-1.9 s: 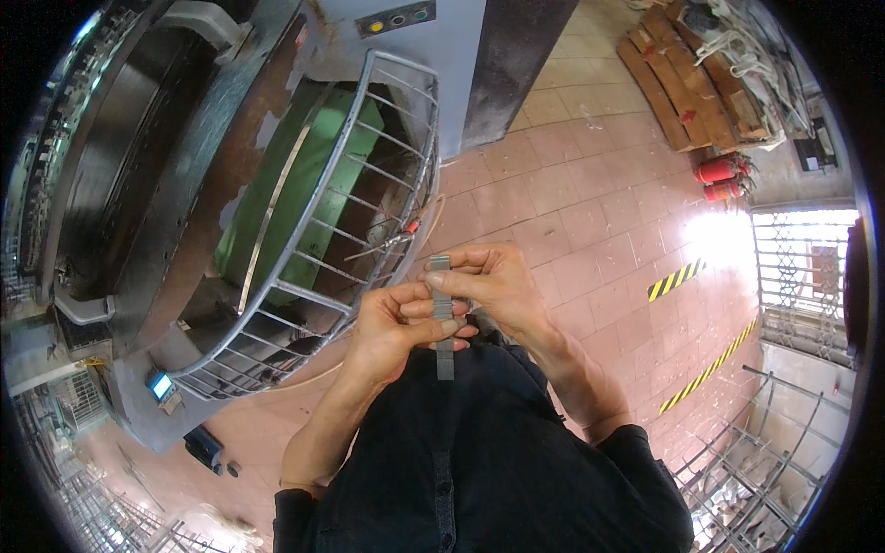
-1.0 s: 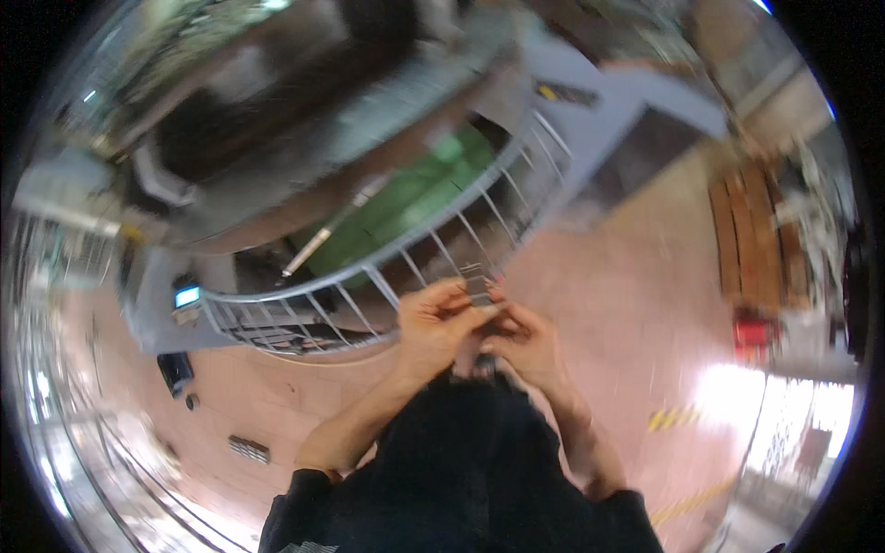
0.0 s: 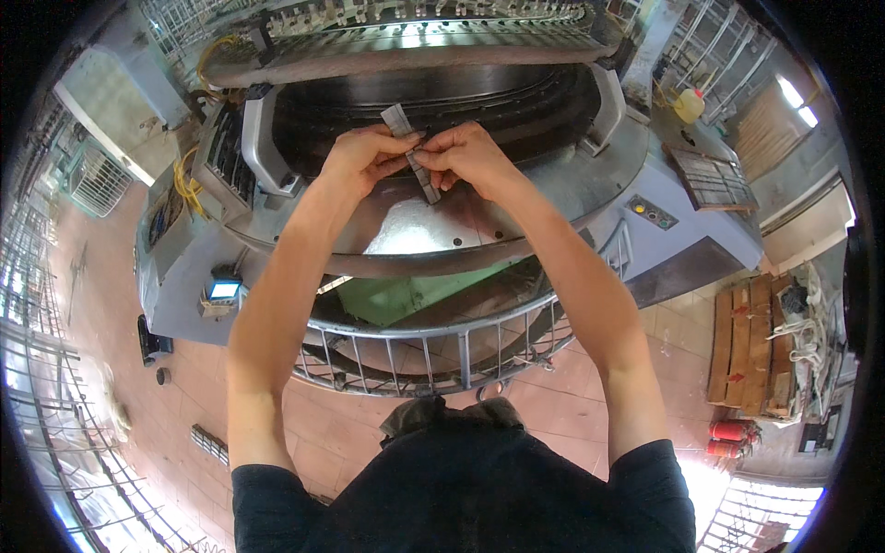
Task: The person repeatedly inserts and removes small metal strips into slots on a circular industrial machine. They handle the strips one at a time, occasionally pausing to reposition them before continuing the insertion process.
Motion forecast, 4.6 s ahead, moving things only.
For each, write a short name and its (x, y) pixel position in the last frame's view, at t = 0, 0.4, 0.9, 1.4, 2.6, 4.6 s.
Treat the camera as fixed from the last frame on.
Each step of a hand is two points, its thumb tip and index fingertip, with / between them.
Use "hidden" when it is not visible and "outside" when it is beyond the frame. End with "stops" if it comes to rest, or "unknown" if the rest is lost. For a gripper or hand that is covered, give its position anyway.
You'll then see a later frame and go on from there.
bundle of thin metal strips (knitting needles): (412, 152) (401, 127) (397, 113) (363, 122) (362, 122) (354, 127)
thin metal needle strip: hidden (440, 140) (441, 119) (440, 115) (442, 113) (442, 140)
left hand: (407, 134)/(407, 132) (415, 139)/(415, 136) (387, 139)/(405, 126) (406, 138)/(414, 131) (408, 136)/(410, 133) (398, 125)/(409, 121)
right hand: (417, 156)/(419, 161) (435, 124)/(434, 130) (440, 122)/(444, 127) (442, 123)/(445, 123) (442, 119)/(447, 119) (443, 142)/(443, 139)

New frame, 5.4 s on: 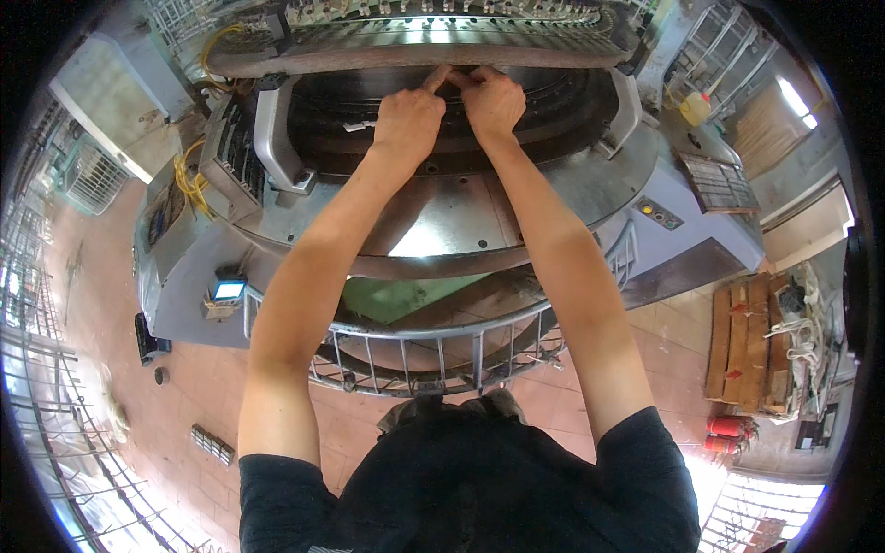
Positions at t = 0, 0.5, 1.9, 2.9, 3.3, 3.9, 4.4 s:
bundle of thin metal strips (knitting needles): (365, 126) (366, 182) (370, 238) (397, 339) (445, 243) (476, 171) (452, 163)
air blow gun with hose: (548, 355) hidden (591, 351) (575, 159) (637, 204) (567, 345) (571, 343)
left hand: (417, 116)/(422, 114) (377, 175)/(376, 160) (359, 226)/(318, 199) (379, 321)/(338, 298) (450, 216)/(406, 180) (481, 157)/(474, 138) (456, 164)/(453, 152)
right hand: (452, 79)/(470, 82) (453, 70)/(447, 70) (579, 350)/(586, 340) (529, 157)/(547, 173) (587, 209)/(598, 227) (558, 347)/(567, 336) (478, 191)/(481, 175)

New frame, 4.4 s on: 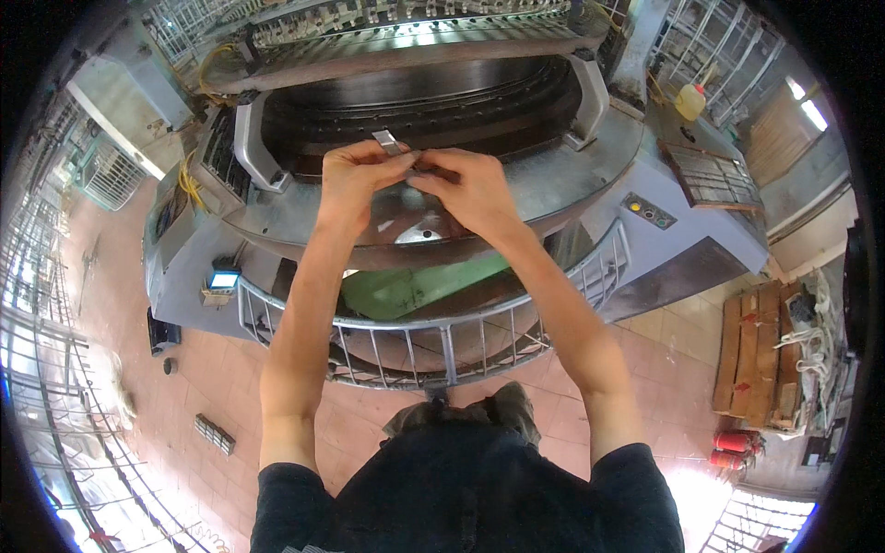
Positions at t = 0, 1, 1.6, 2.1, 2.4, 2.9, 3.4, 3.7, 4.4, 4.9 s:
bundle of thin metal strips (knitting needles): (401, 159) (394, 122) (357, 122) stops
left hand: (405, 160)/(403, 150) (390, 109)/(391, 107) (392, 136)/(407, 121) (393, 137)/(406, 125) stops
right hand: (425, 184)/(430, 169) (430, 114)/(432, 119) (430, 112)/(435, 111) stops

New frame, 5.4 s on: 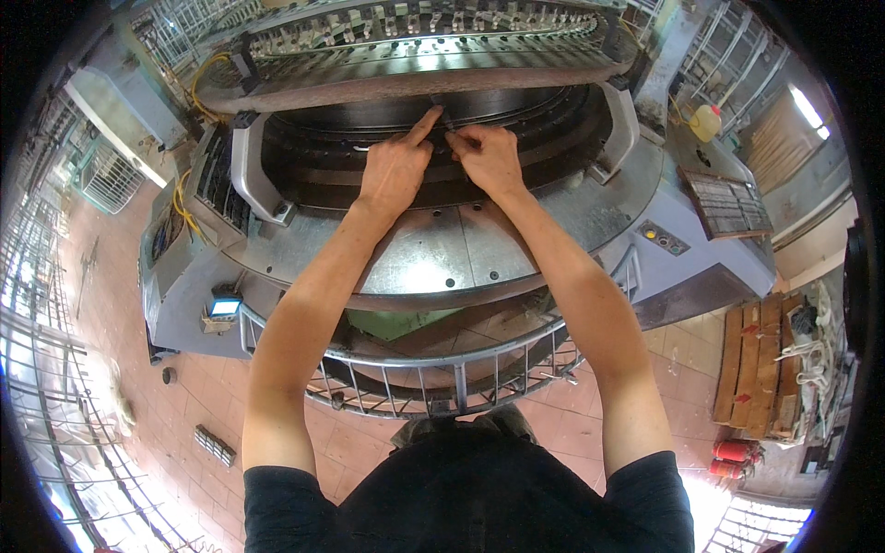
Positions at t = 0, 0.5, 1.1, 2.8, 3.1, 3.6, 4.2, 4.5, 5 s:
bundle of thin metal strips (knitting needles): (364, 148) (365, 147) hidden (345, 154) (347, 155) (405, 162) stops
thin metal needle strip: (448, 123) (448, 125) (444, 139) (443, 109) (440, 102) hidden hidden hidden hidden
left hand: (411, 158)/(419, 154) (414, 157)/(420, 155) (398, 149)/(438, 112) (399, 131)/(410, 118) (401, 126)/(421, 96) (414, 150)/(414, 139) (405, 150)/(403, 144) stops
right hand: (451, 134)/(454, 135) (451, 136)/(455, 138) (441, 141)/(448, 153) (443, 126)/(446, 122) (433, 103)/(445, 105) (440, 93)/(433, 97) (437, 96)/(432, 96) (438, 92)/(445, 94) (433, 87)/(443, 88)

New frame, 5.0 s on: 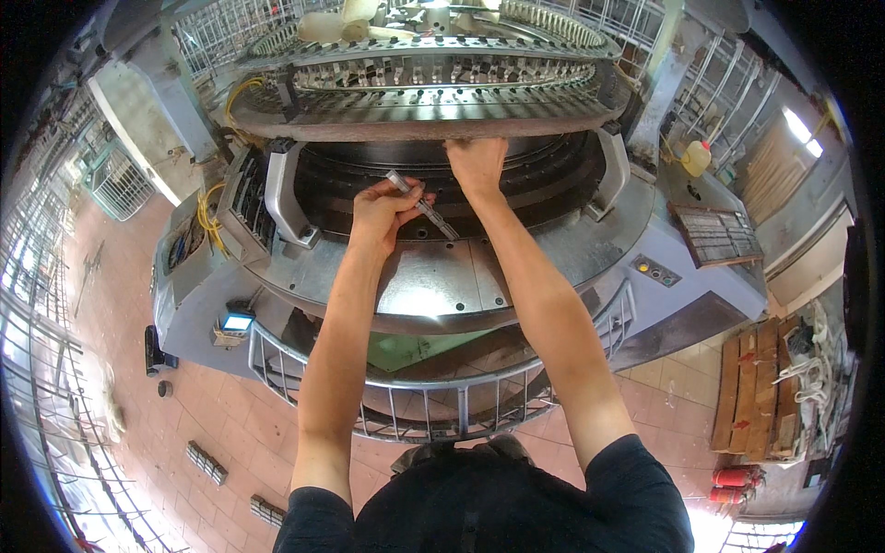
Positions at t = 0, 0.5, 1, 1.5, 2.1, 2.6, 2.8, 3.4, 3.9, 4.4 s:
bundle of thin metal strips (knitting needles): (422, 205) (395, 233) (379, 240) (389, 241) (391, 243) (392, 243) (391, 242) (390, 245) stops
left hand: (417, 188)/(415, 185) (384, 221)/(384, 213) (374, 235)/(372, 225) (377, 231)/(375, 221) (378, 231)/(378, 221) (383, 232)/(381, 222) stops
right hand: (448, 131)/(457, 132) (447, 141)/(453, 145) (448, 141)/(452, 139) (443, 141)/(447, 138) (451, 178)/(454, 175) (449, 134)/(453, 131) (449, 135)/(453, 134) (444, 138)/(443, 143) stops

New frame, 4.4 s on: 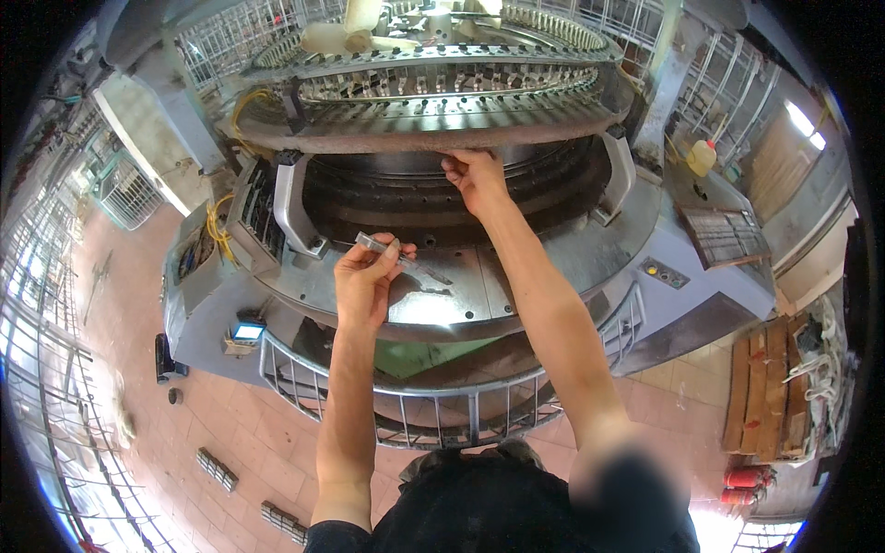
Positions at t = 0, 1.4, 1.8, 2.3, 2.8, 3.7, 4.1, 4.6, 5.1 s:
bundle of thin metal strips (knitting needles): (401, 259) (451, 208) (403, 196) hidden hidden hidden hidden (401, 197) (393, 201)
left hand: (392, 247)/(391, 238) (448, 195)/(448, 190) (440, 206)/(451, 198) stops
right hand: (449, 146)/(446, 147) (476, 192)/(475, 199) (478, 189)/(479, 190) (476, 186)/(479, 188) (476, 185)/(479, 189) (476, 185)/(479, 185) (477, 184)/(480, 184) (478, 183)/(481, 183) (474, 193)/(484, 197)

